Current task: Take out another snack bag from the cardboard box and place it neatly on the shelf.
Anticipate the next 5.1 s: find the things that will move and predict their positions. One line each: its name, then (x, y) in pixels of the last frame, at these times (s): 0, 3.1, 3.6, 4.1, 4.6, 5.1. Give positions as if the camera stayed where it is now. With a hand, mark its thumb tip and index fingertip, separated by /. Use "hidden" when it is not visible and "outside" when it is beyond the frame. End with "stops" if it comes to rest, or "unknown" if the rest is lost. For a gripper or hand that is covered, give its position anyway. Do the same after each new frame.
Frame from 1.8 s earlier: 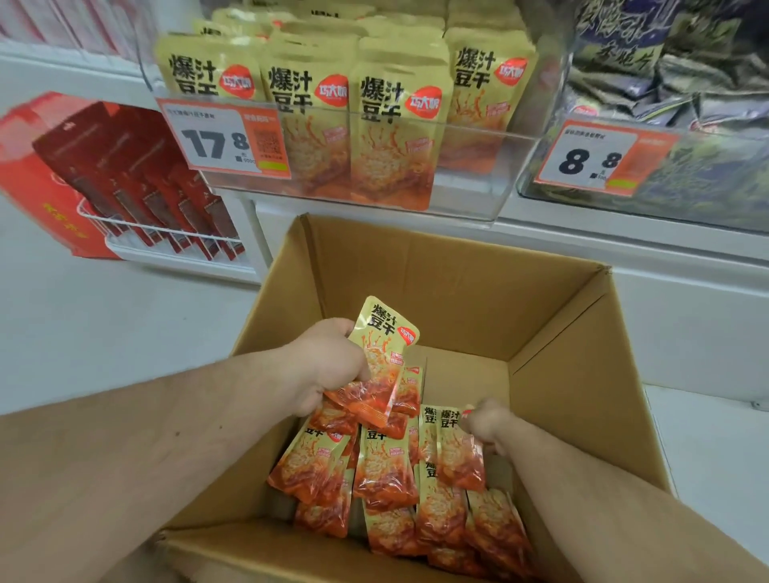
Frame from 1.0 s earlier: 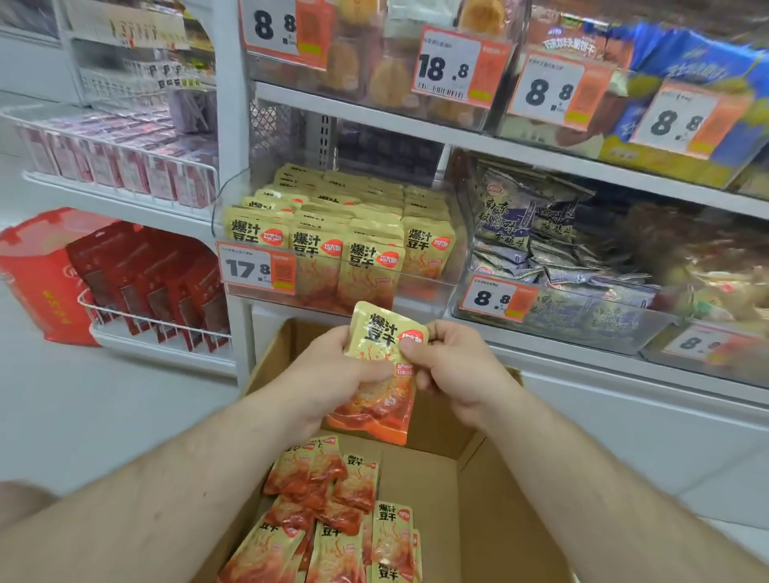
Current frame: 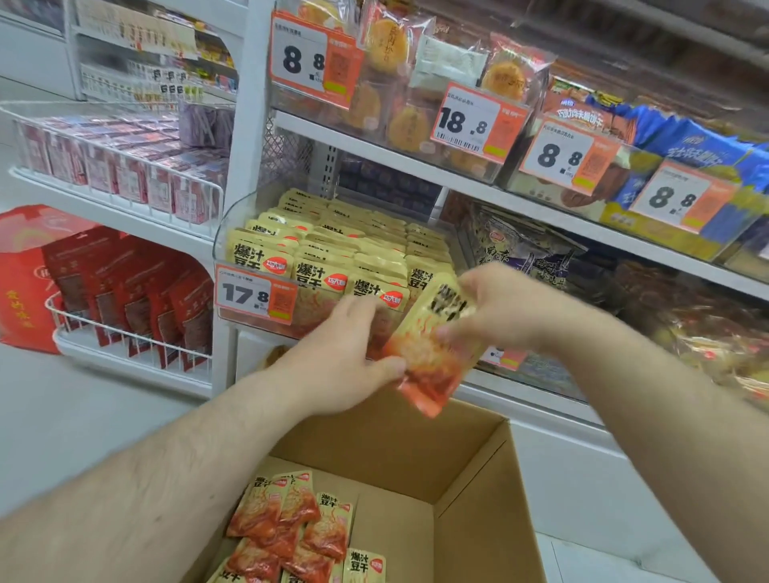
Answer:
bunch of yellow-orange snack bags: (433, 343) (421, 308) stops
bunch of yellow-orange snack bags: hidden (320, 564) (326, 536) (332, 510) (348, 494) (380, 454)
left hand: (408, 359)/(393, 303) (362, 571)/(331, 540) unknown
right hand: (432, 339)/(449, 324) (357, 516)/(356, 513) unknown

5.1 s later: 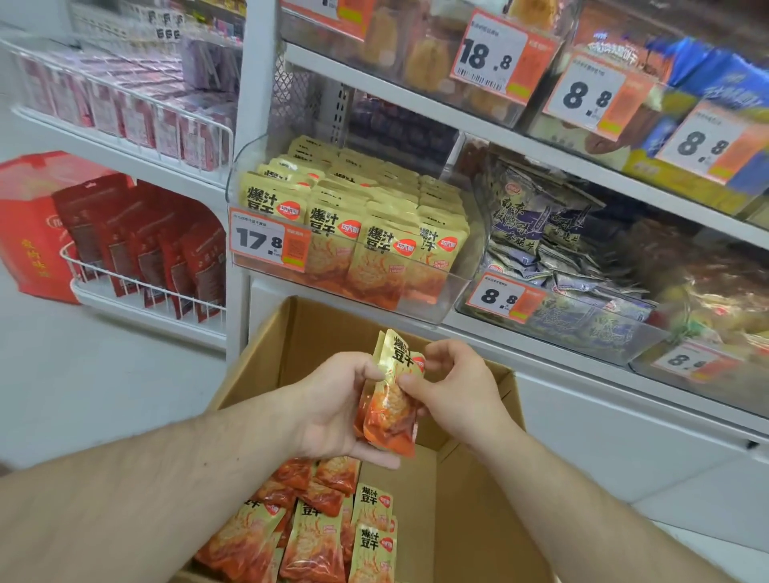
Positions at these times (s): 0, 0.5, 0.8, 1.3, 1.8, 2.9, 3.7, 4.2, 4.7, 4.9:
bunch of yellow-orange snack bags: (392, 392) (411, 367) (427, 329) (457, 215) (434, 258) (436, 269) stops
bunch of yellow-orange snack bags: hidden hidden hidden hidden hidden hidden (379, 487) (346, 447) (334, 434) (335, 437)
left hand: (392, 390)/(423, 393) (407, 395)/(430, 353) (427, 352)/(437, 313) (359, 291)/(371, 241) (357, 298)/(368, 255) (363, 413)/(372, 378) (359, 449)/(348, 410) (334, 459)/(339, 449) (331, 459)/(334, 456) (337, 450)/(342, 436)
right hand: (397, 376)/(420, 356) (409, 367)/(420, 329) (430, 338)/(437, 309) (451, 214)/(471, 193) (434, 262)/(450, 228) (386, 424)/(387, 424) (391, 481)/(393, 471) (373, 487)/(376, 498) (406, 522)/(410, 522) (400, 444)/(402, 447)

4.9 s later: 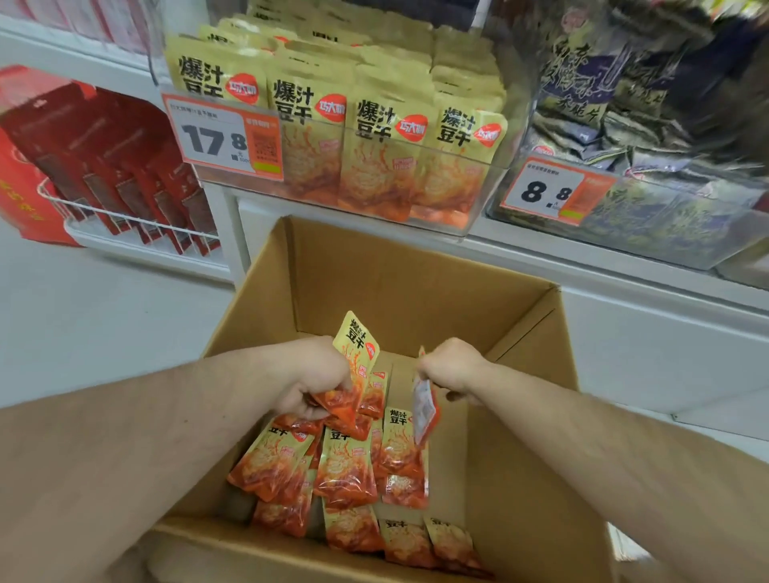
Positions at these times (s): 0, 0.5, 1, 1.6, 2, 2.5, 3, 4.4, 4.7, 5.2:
bunch of yellow-orange snack bags: (348, 373) (410, 362) (435, 286) (530, 47) (458, 92) (463, 94) (457, 165) stops
bunch of yellow-orange snack bags: hidden hidden hidden hidden hidden hidden hidden (315, 352) (312, 350) (309, 319)
left hand: (350, 387)/(356, 371) (391, 382)/(437, 355) (427, 318)/(455, 282) (365, 192)/(376, 118) (353, 197)/(365, 125) (356, 203)/(369, 136) (355, 212)/(366, 150) (304, 351)/(315, 318) (301, 349)/(306, 321) (323, 322)/(315, 310)
right hand: (424, 374)/(426, 378) (378, 299)/(414, 333) (426, 281)/(449, 177) (528, 57)/(527, 21) (451, 87)/(451, 51) (456, 87)/(459, 53) (471, 143)/(474, 105) (340, 398)/(360, 409) (377, 388)/(377, 391) (323, 339)/(312, 333)

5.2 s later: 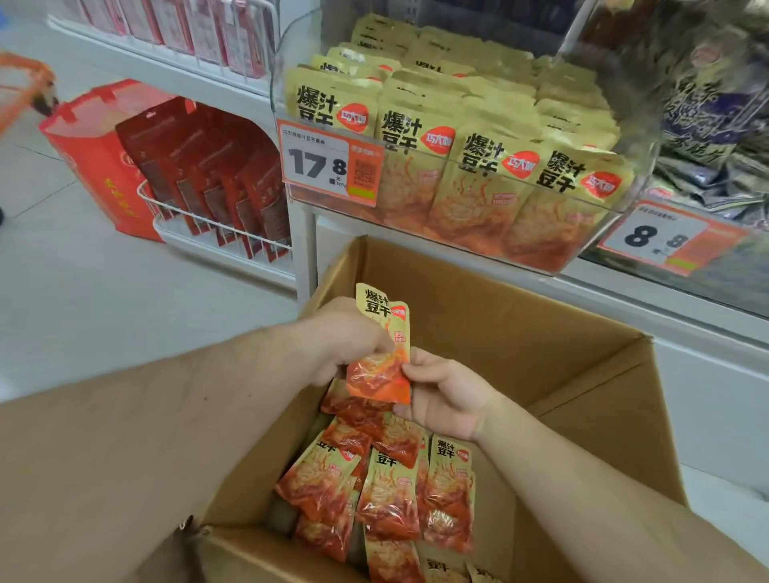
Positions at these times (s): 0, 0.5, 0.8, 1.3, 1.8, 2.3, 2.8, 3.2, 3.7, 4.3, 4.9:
bunch of yellow-orange snack bags: (380, 344) (367, 338) (375, 341) (405, 326) (473, 270) (503, 253) (604, 82) (617, 10) (609, 31) (618, 33) outside
left hand: (396, 350)/(386, 335) (382, 337)/(379, 320) (384, 345)/(384, 326) (401, 330)/(417, 307) (465, 280)/(485, 245) (492, 273)/(509, 221) (464, 36)/(458, 16) (424, 50)/(399, 37) (432, 67)/(398, 41) (428, 63)/(394, 42) (430, 73)/(385, 58)
right hand: (392, 367)/(378, 356) (387, 429)/(412, 436) (415, 439)/(423, 443) (489, 352)/(474, 339) (474, 291)/(504, 252) (502, 259)/(495, 241) (589, 119)/(611, 102) (582, 64)/(614, 31) (578, 79)/(598, 53) (591, 74)/(604, 62) (533, 9)/outside

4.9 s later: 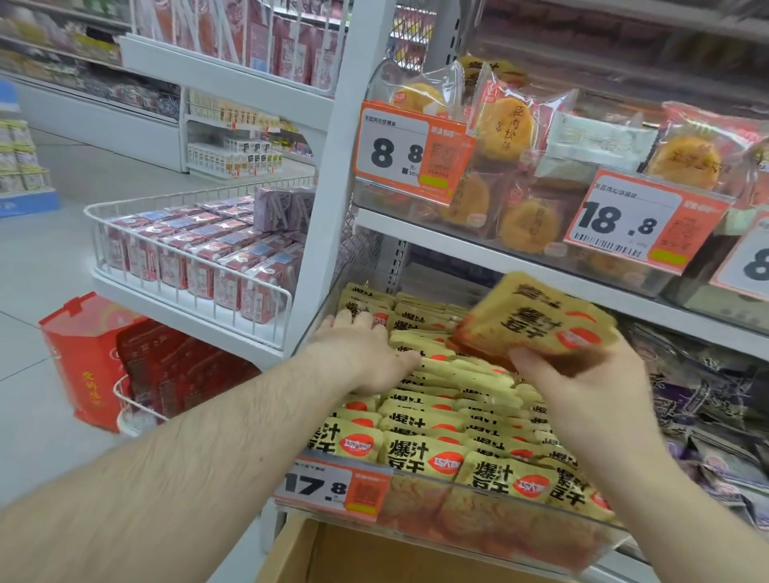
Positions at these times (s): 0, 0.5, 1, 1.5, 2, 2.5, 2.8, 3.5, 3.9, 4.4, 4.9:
bunch of yellow-orange snack bags: (535, 322) (429, 281) (367, 287) stops
right hand: (506, 349)/(521, 321) (422, 293)/(427, 281) (366, 307)/(374, 299) (362, 302)/(377, 285) (365, 295)/(377, 285) (409, 323)/(418, 309) outside outside outside outside outside

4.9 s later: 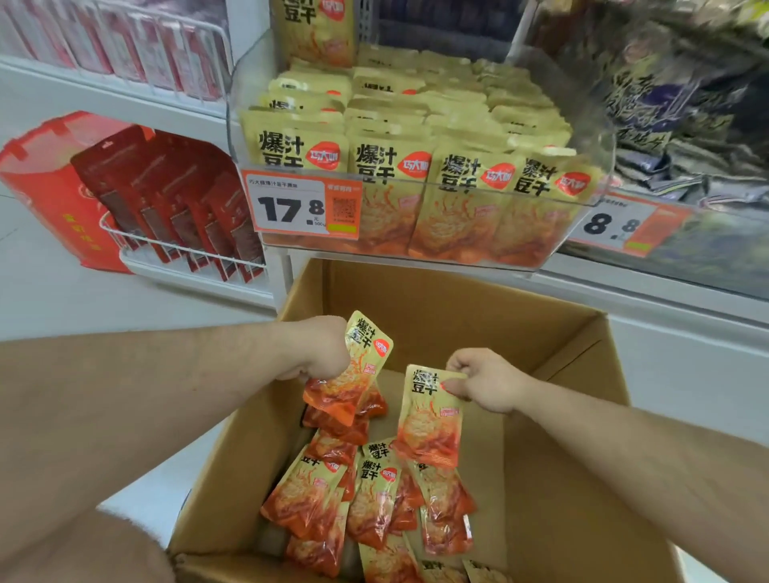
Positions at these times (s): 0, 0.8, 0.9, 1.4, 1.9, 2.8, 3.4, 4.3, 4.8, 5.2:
bunch of yellow-orange snack bags: (348, 368) (441, 254) (446, 224) (450, 4) outside (311, 26) (302, 0) hidden hidden hidden
bunch of yellow-orange snack bags: hidden hidden hidden hidden hidden hidden hidden (336, 402) (369, 406) (351, 395)
left hand: (328, 363)/(344, 361) (431, 280)/(455, 232) (433, 247)/(457, 206) (383, 44)/(356, 16) (364, 109)/(320, 92) (354, 105)/(323, 74) (350, 56)/(334, 35) (367, 382)/(364, 389) (385, 414)/(374, 399) (354, 400)/(358, 391)
right hand: (443, 385)/(451, 384) (442, 259)/(447, 231) (455, 220)/(448, 206) (456, 38)/(453, 24) outside (310, 67)/(327, 65) (340, 39)/(366, 33) (387, 468)/(395, 467) (397, 382)/(389, 379) (429, 486)/(448, 473)

